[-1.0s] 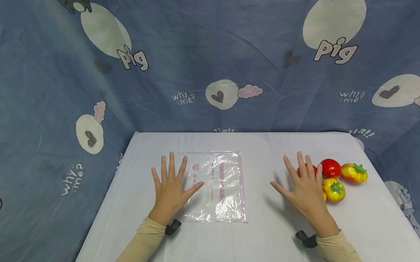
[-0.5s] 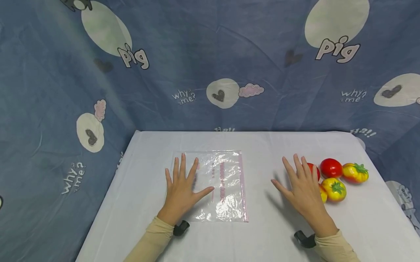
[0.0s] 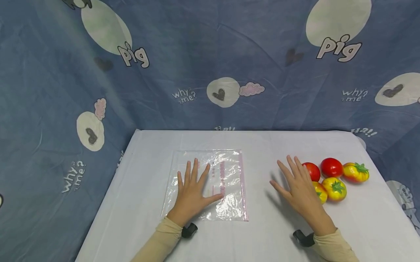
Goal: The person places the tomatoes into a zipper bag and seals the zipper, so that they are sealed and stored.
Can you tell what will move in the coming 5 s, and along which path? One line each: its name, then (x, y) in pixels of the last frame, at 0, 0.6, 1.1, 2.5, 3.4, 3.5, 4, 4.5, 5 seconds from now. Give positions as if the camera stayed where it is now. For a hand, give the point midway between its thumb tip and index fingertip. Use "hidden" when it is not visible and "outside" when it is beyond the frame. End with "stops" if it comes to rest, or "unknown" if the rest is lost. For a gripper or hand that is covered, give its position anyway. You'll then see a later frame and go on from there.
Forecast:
right hand: (268, 173) (264, 176) (258, 179) unknown

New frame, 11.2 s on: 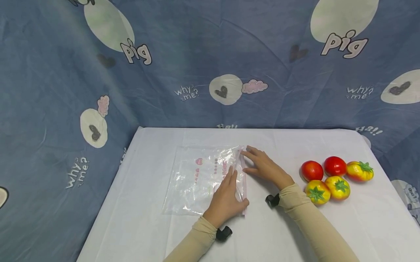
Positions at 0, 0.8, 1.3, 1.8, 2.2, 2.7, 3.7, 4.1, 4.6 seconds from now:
clear plastic zipper bag: (207, 180) (206, 179) (206, 177) (205, 176) (205, 175) (205, 175) (205, 172) stops
left hand: (234, 184) (230, 182) (229, 179) (228, 174) stops

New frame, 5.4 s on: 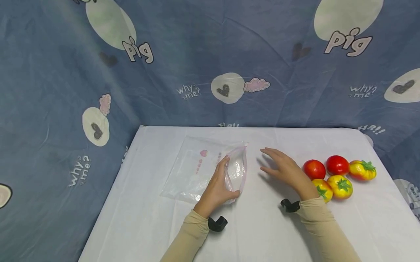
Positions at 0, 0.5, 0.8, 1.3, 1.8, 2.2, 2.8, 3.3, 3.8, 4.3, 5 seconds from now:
red tomato: (314, 170) (314, 170) (314, 170) (314, 170) (313, 169) (312, 169) (311, 164) (304, 161) (291, 160) (280, 159) (260, 159)
right hand: (255, 159) (272, 158) (286, 157) (301, 163) (303, 166) (301, 167) (302, 162) (296, 159) (283, 159) (273, 158) (253, 160)

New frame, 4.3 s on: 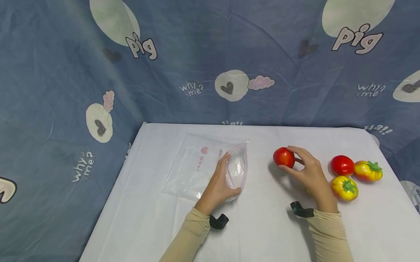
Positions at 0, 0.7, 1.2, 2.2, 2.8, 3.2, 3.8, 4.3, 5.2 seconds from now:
red tomato: (284, 158) (264, 158) (254, 159) (240, 159) (237, 161) (235, 163) (232, 163) (227, 161) (221, 160)
right hand: (276, 157) (257, 159) (246, 159) (232, 159) (229, 161) (231, 163) (228, 163) (226, 163) (223, 162)

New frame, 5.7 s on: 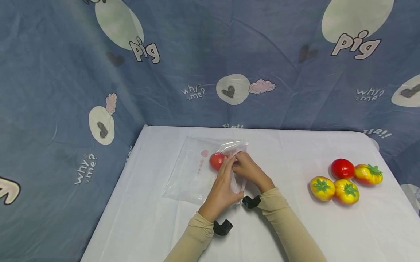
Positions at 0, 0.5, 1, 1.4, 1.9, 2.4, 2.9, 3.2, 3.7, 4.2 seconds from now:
right hand: (221, 161) (215, 158) (214, 157) (214, 157) (215, 157) (221, 160) (228, 163) (236, 165) (251, 168) (273, 166)

